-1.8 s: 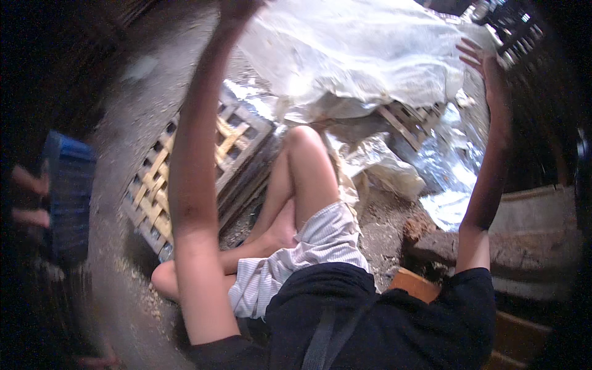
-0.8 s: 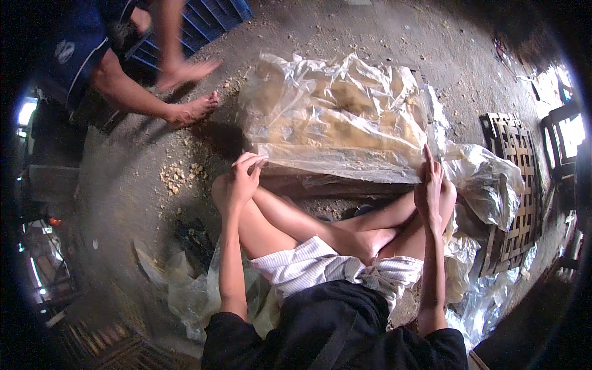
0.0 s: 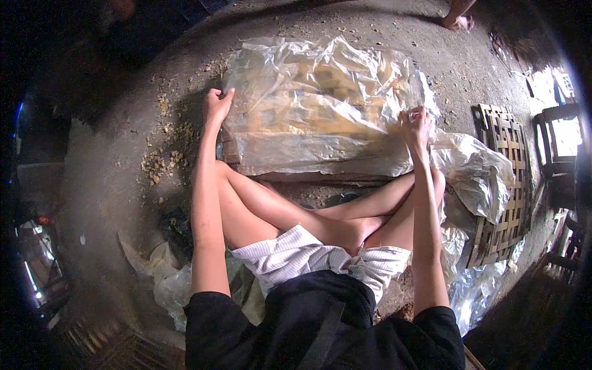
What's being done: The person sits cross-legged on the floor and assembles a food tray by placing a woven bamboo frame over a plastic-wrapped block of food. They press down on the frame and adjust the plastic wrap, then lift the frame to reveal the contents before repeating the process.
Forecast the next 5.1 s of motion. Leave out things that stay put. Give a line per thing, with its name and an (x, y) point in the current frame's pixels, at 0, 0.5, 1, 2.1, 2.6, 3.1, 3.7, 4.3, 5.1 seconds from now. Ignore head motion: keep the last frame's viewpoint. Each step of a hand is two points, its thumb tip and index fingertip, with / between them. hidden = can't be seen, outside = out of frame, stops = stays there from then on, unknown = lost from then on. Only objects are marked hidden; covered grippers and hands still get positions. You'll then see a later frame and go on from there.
left hand: (233, 87)/(224, 94) (220, 96)/(207, 95) (292, 106)/(283, 83) (290, 111)/(277, 85) (298, 109)/(284, 83) (295, 109)/(281, 84) (291, 104)/(277, 80) (264, 34)/(251, 28) (289, 125)/(279, 105)
right hand: (403, 113)/(411, 110) (419, 101)/(430, 98) (449, 143)/(464, 138) (347, 50)/(359, 36) (374, 44)/(383, 32) (426, 77)/(443, 72) (407, 105)/(420, 95) (365, 102)/(378, 84) (386, 129)/(394, 111)

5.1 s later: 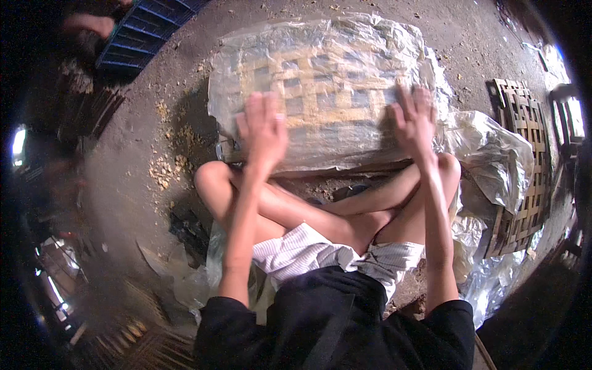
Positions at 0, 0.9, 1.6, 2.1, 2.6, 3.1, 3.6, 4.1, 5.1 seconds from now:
translucent plastic sheet: (326, 91) (326, 91) (338, 81) (321, 84) (330, 85) stops
left hand: (284, 115)/(272, 94) (322, 113)/(310, 88) (314, 117)/(298, 92) (311, 118)/(292, 92) (312, 120)/(293, 93) (295, 118)/(274, 95) (257, 87)/(238, 78) (256, 57)/(244, 43) (292, 98)/(278, 74)
right hand: (391, 109)/(399, 88) (374, 108)/(385, 86) (433, 79)/(444, 69) (411, 54)/(420, 40) (392, 52)/(398, 33) (386, 75)/(393, 54) (383, 74)/(392, 52) (382, 74)/(391, 53) (378, 82)/(389, 60)

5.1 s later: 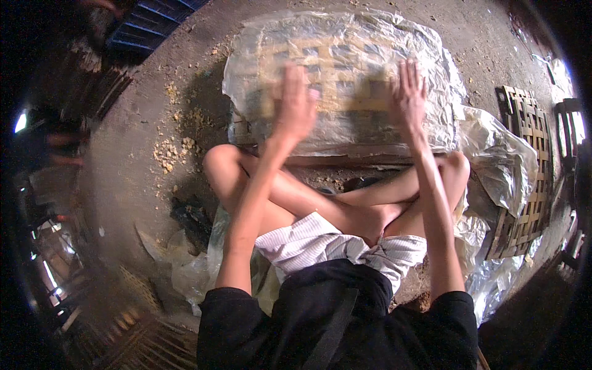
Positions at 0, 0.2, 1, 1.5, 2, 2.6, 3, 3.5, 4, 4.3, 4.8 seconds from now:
woven bamboo frame: (527, 176) (527, 176) (527, 176) (527, 176) (535, 181) (573, 190) hidden hidden (513, 20) (380, 30) (349, 71)
left hand: (302, 92)/(288, 68) (295, 105)/(286, 82) (295, 100)/(294, 104) (307, 85)/(303, 90) (256, 99)/(256, 94) (257, 97)/(259, 91) (262, 94)/(263, 88) (269, 93)/(268, 87) (268, 90)/(267, 84) (234, 88)/(256, 76) (231, 103)/(239, 103)
right hand: (384, 81)/(396, 60) (402, 102)/(413, 85) (504, 164)/(501, 164) (507, 232)/(508, 236) (506, 221)/(514, 220) (549, 238)/(550, 241) (558, 255)/(557, 260) (561, 211)/(560, 215) (570, 146)/(570, 150) (544, 76)/(547, 83) (430, 7)/(441, 15)

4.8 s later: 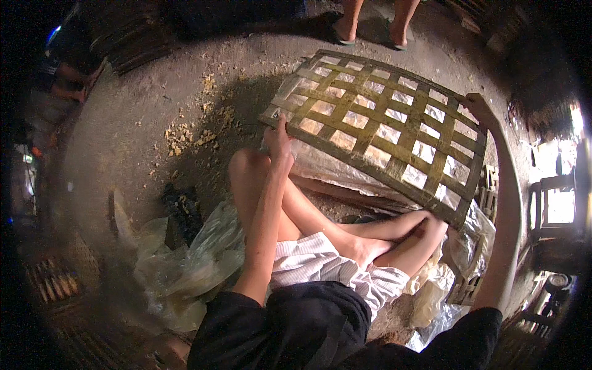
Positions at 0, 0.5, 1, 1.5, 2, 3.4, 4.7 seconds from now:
woven bamboo frame: (381, 128) (357, 133) (357, 133) (361, 134) stops
left hand: (282, 113)/(286, 116) (286, 133)/(279, 136) (297, 151)/(291, 152) (304, 154)/(293, 147) (348, 134)/(342, 123) (357, 169)/(354, 149) (363, 164)/(360, 152)
right hand: (458, 97)/(463, 105) (430, 107)/(436, 108) (416, 111)/(423, 106) (364, 177)/(368, 164) (370, 174)/(371, 171) (396, 134)/(402, 128) (377, 90)/(370, 81)

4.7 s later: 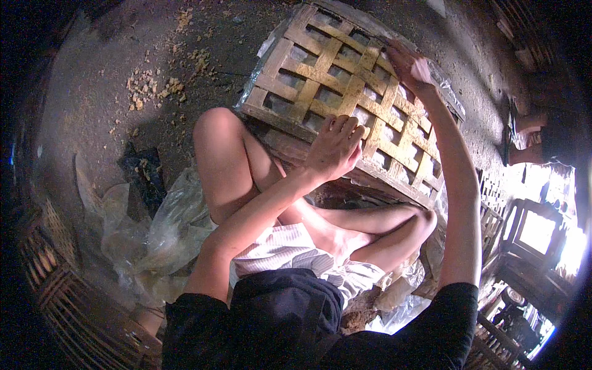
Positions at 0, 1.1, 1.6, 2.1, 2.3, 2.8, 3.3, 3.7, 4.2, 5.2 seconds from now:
right hand: (395, 58)/(389, 46) (407, 68)/(406, 50) (407, 69)/(396, 53) (440, 92)/(440, 78) (480, 116)/(483, 113) (409, 65)/(412, 49) (349, 41)/(348, 19) (368, 40)/(359, 26) (382, 46)/(373, 34) (381, 36)/(374, 17)

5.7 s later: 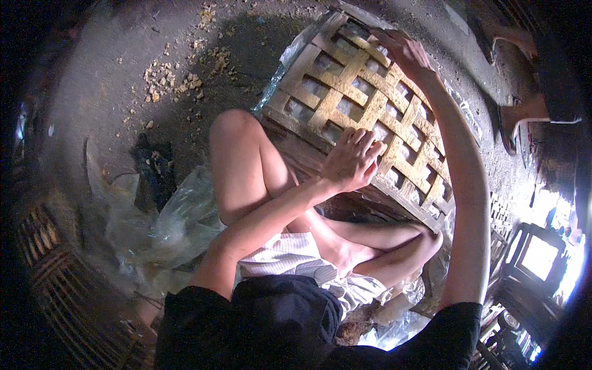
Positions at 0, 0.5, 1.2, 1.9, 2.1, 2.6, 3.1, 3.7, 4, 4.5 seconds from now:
left hand: (375, 164)/(377, 145) (377, 162)/(381, 142) (373, 162)/(376, 143) (376, 162)/(379, 145) (376, 162)/(378, 146) (374, 163)/(380, 143) (369, 176)/(374, 160) (363, 151)/(361, 149) (334, 145)/(324, 141) (355, 159)/(354, 147)
right hand: (385, 46)/(373, 33) (394, 50)/(389, 36) (465, 102)/(468, 90) (415, 71)/(406, 60) (414, 69)/(408, 61) (497, 145)/(501, 146) (446, 207)/(454, 204) (425, 205)/(433, 197) (426, 203)/(430, 196) (422, 196)/(428, 189)

